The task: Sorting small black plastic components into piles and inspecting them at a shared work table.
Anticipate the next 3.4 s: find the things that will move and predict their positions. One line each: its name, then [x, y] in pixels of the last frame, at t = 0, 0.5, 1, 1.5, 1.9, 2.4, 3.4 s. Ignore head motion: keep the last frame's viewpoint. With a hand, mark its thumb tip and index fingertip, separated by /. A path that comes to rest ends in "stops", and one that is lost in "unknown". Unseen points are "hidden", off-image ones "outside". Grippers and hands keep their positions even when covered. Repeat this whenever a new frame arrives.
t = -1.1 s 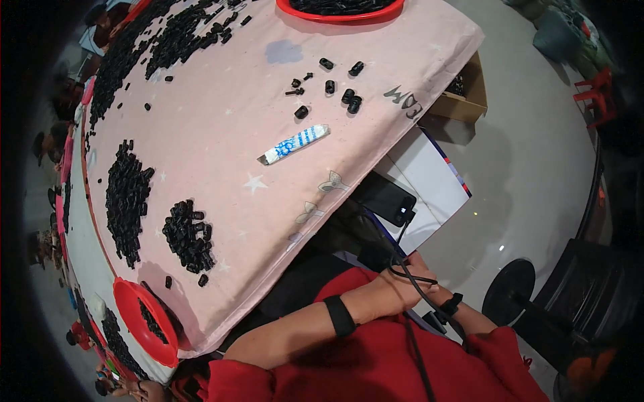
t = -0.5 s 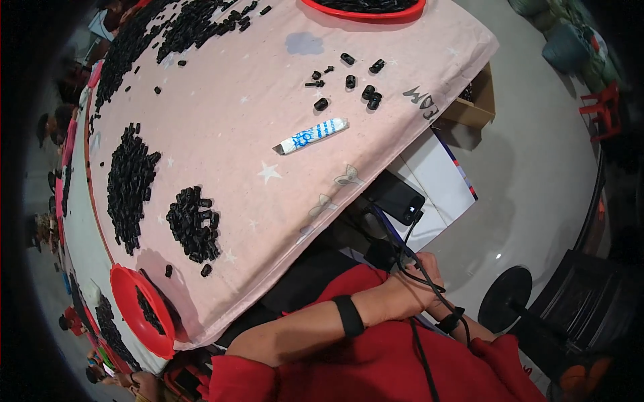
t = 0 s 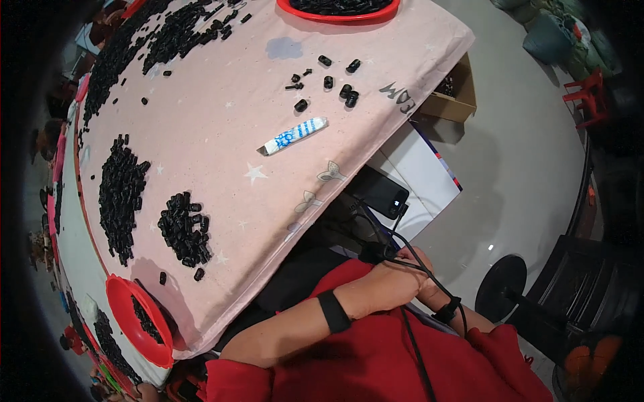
black hub box with attached cables: [373, 252] [387, 259] [403, 268] [413, 260] [405, 267] [409, 259] [417, 223]
left hand: [416, 284]/[421, 283] [417, 265]/[424, 263] [375, 260]/[362, 260] [355, 234]/[344, 236] [335, 239]/[328, 246] [356, 210]/[343, 221] [352, 195]/[354, 208]
right hand: [395, 267]/[399, 256] [400, 263]/[396, 257] [423, 272]/[421, 271] [437, 259]/[437, 255] [421, 267]/[428, 267] [429, 260]/[431, 256] [431, 192]/[433, 196]

